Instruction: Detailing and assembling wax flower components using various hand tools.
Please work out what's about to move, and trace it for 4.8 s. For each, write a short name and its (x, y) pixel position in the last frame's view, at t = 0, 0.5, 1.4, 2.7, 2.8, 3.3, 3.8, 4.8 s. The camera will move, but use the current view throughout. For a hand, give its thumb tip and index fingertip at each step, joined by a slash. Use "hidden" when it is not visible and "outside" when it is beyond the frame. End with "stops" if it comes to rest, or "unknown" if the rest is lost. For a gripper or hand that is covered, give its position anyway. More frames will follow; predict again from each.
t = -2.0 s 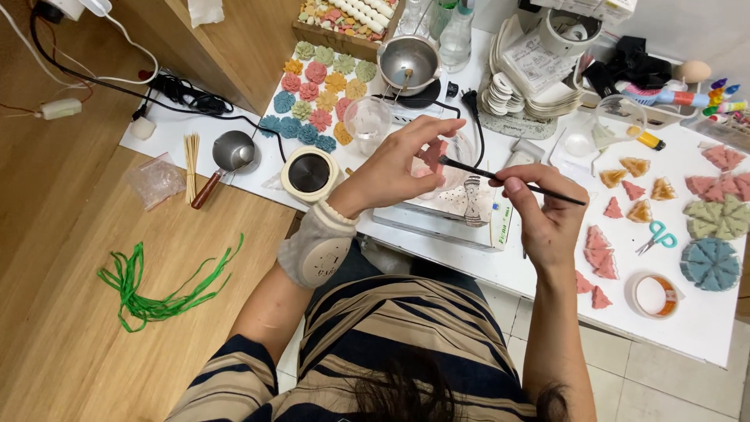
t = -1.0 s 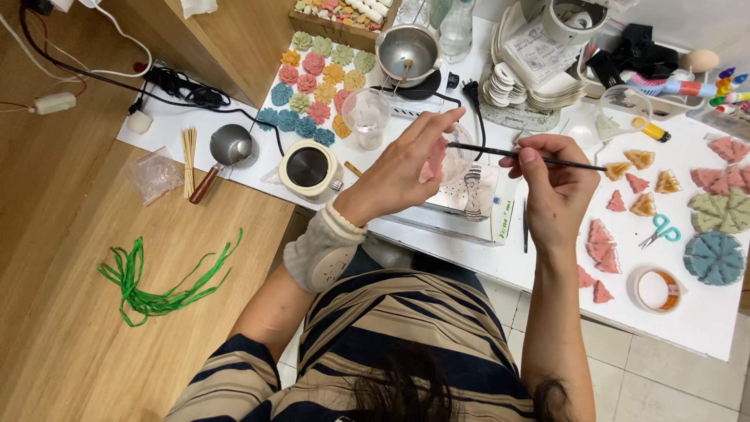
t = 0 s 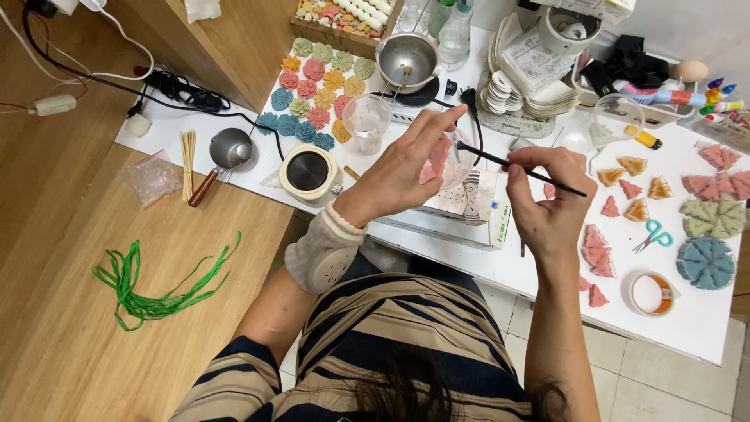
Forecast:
thin black brush: (523, 170) (514, 169) (493, 186) (520, 163) (525, 166) (527, 161) (524, 168) (519, 167)
right hand: (512, 167)/(514, 158) (510, 170)/(508, 165) (485, 185)/(484, 180) (518, 162)/(517, 155) (516, 164)/(513, 160) (521, 162)/(518, 157) (521, 169)/(518, 165) (515, 164)/(511, 162)

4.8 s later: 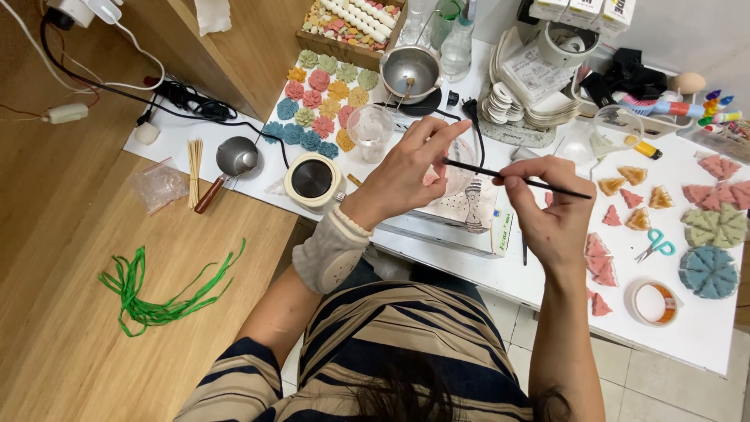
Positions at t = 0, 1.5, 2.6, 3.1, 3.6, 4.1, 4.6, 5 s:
thin black brush: (517, 179) (511, 187) (514, 183) (505, 187) (481, 197) (475, 193) (511, 181) (500, 189)
pink triangular wax piece: (441, 164) (437, 161) (432, 149) stops
left hand: (441, 176)/(468, 119) (440, 186)/(462, 130) (419, 133)/(440, 135) (427, 135)/(443, 135) (437, 140)/(440, 137) (430, 134)/(441, 133) (429, 134)/(446, 134) (430, 136)/(451, 132)
right hand: (513, 176)/(509, 175) (507, 189)/(503, 185) (504, 177)/(501, 175) (503, 183)/(500, 182) (481, 196)/(478, 196) (478, 194)/(476, 192) (506, 182)/(505, 176) (498, 186)/(495, 180)

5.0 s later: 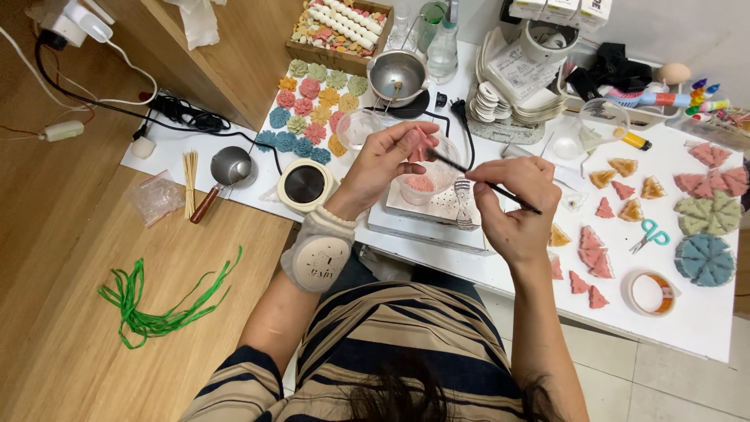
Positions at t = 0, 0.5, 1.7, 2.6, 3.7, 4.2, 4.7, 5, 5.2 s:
thin black brush: (484, 182) (492, 172) (493, 183) (477, 178) (459, 189) (469, 200) (470, 199) (483, 189) (477, 190)
right hand: (483, 180)/(479, 173) (489, 180)/(484, 174) (491, 187)/(483, 185) (479, 181)/(473, 178) (462, 190)/(454, 189) (469, 191)/(460, 189) (466, 192)/(460, 192) (477, 186)/(469, 184) (478, 186)/(470, 184)

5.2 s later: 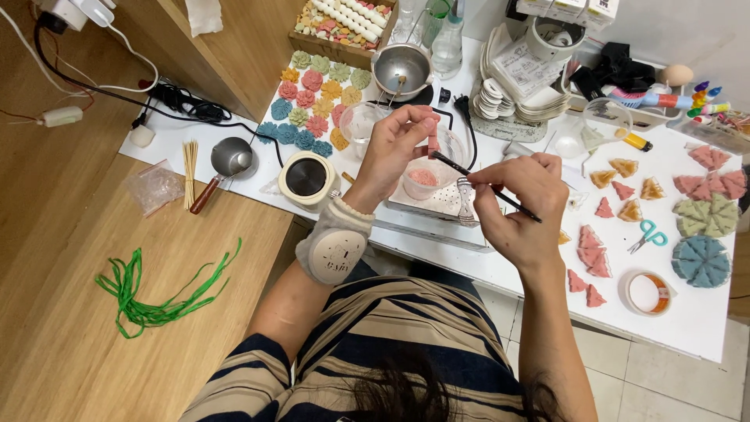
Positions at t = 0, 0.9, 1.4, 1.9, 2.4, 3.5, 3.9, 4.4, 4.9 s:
thin black brush: (485, 186) (479, 173) (477, 188) (492, 173) (492, 173) (509, 170) (519, 177) (497, 172) (524, 162)
pink triangular wax piece: (432, 140) (432, 142) (429, 139) (428, 140) (430, 145) (436, 144) (431, 161) (437, 169) (431, 161)
left hand: (429, 120)/(435, 119) (428, 121)/(433, 121) (422, 118)/(431, 119) (416, 116)/(435, 119) (421, 120)/(442, 123) (428, 144)/(445, 117) (442, 177)/(458, 128) (445, 190)/(462, 126) (444, 180)/(450, 117)
right hand: (487, 183)/(479, 180) (476, 180)/(469, 178) (478, 190)/(469, 187) (492, 176)/(486, 168) (493, 174)/(487, 168) (510, 170)/(503, 163) (525, 171)/(516, 165) (491, 177)/(483, 171) (510, 162)/(504, 157)

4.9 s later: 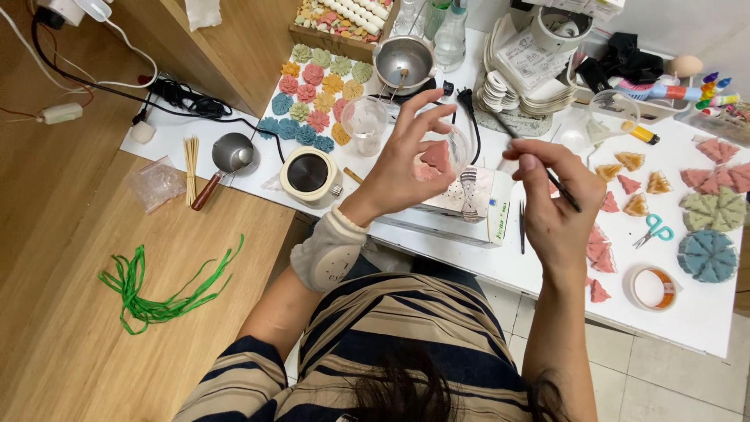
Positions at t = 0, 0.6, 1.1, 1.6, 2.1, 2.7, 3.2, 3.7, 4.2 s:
thin black brush: (533, 157) (463, 135) (626, 209) (565, 235) (552, 228) (529, 218) (558, 165) (487, 129) (560, 151)
pink triangular wax piece: (436, 156) (432, 156) (579, 208) (539, 243) hidden hidden hidden (540, 228) (540, 228)
left hand: (450, 176)/(456, 110) (405, 138)/(433, 118) (381, 144)/(426, 131) (329, 167)/(355, 154) (334, 168)/(355, 159) (336, 178)/(350, 170) (338, 180)/(351, 171) (326, 183)/(341, 171) (389, 128)/(411, 117)
right hand: (519, 158)/(512, 152) (429, 177)/(445, 137) (564, 223)/(607, 208) (534, 246)/(552, 237) (537, 236)/(541, 229) (523, 233)/(520, 229) (528, 171)/(539, 173) (463, 150)/(472, 133) (555, 142)/(535, 135)

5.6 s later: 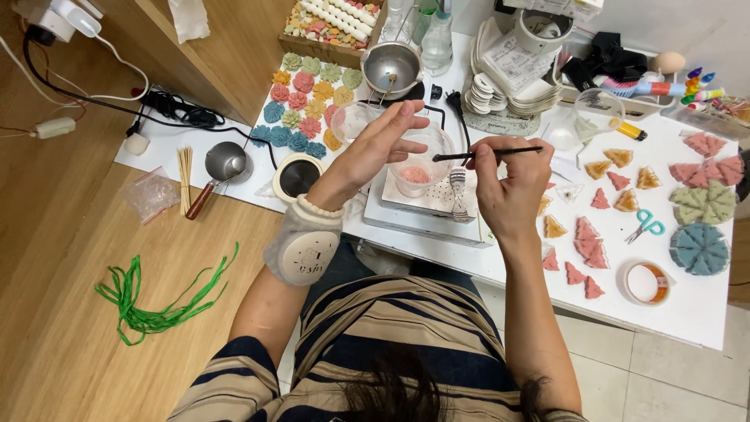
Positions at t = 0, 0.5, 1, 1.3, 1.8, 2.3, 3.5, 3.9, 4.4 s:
thin black brush: (487, 154) (465, 153) (493, 147) (523, 152) (579, 186) (613, 219) (619, 225) (581, 166) (537, 138)
pink triangular wax piece: (585, 229) (585, 229) (585, 229) (585, 229) (585, 229) hidden (589, 225) (513, 188) (350, 174)
left hand: (402, 107)/(420, 105) (402, 107)/(421, 109) (398, 104)/(421, 105) (419, 137)/(425, 127) (449, 144)/(451, 135) (475, 202)/(482, 196) (481, 215)/(488, 209) (473, 196)/(488, 173) (324, 163)/(352, 152)
right hand: (479, 145)/(473, 149) (459, 148)/(456, 148) (482, 146)/(476, 143) (523, 145)/(522, 145) (582, 189)/(575, 177) (581, 234)/(602, 219) (584, 227)/(601, 224) (517, 211)/(554, 187) (509, 186)/(506, 163)

